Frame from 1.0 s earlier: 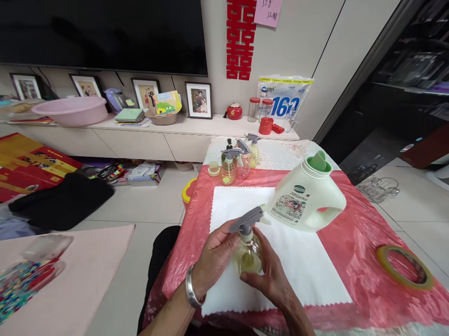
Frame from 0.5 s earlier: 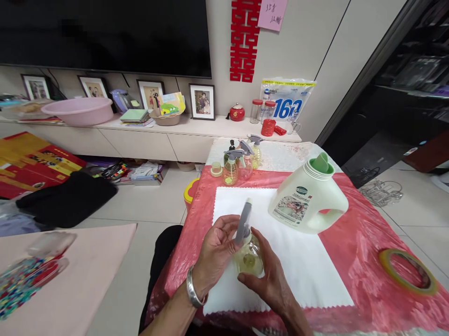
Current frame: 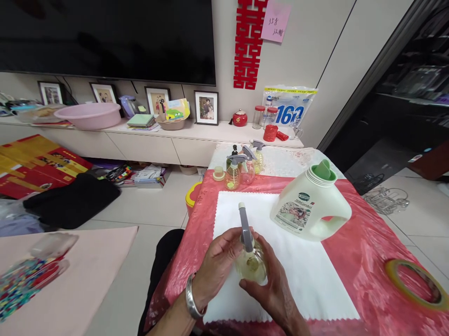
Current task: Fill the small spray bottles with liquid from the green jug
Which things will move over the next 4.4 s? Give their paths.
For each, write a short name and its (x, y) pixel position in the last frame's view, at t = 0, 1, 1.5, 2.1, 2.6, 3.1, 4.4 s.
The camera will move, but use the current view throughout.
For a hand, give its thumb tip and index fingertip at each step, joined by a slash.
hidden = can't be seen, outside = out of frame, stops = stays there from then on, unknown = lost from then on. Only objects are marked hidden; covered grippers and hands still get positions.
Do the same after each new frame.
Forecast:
clear yellow spray bottle body: (251, 264) (248, 266) (278, 265) (278, 256) (250, 227) stops
grey trigger spray head with tube: (246, 229) (238, 228) (216, 191) (233, 199) stops
pale green detergent jug: (310, 204) (310, 204) (310, 204) (310, 204) (310, 204) (309, 205) (339, 254)
left hand: (245, 242)/(250, 233) (245, 244)/(241, 227) (226, 195)/(220, 194) (237, 206)/(235, 205) (258, 240)/(246, 212) stops
right hand: (248, 278)/(257, 235) (243, 280)/(252, 239) (273, 276)/(282, 243) (270, 265)/(286, 234) (267, 247)/(275, 224) (330, 216)/(333, 213) (381, 262)/(376, 249)

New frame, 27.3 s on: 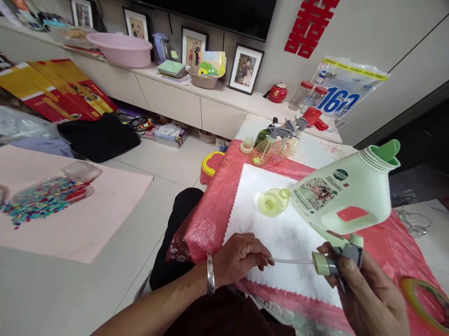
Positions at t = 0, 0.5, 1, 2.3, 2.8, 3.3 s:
clear yellow spray bottle body: (272, 202) (276, 202) (272, 204) (277, 226) stops
grey trigger spray head with tube: (340, 259) hidden hidden (309, 216) (298, 210) (296, 209)
left hand: (274, 256)/(276, 267) (280, 225)/(270, 186) (281, 222)/(270, 192) (288, 253)/(278, 208) stops

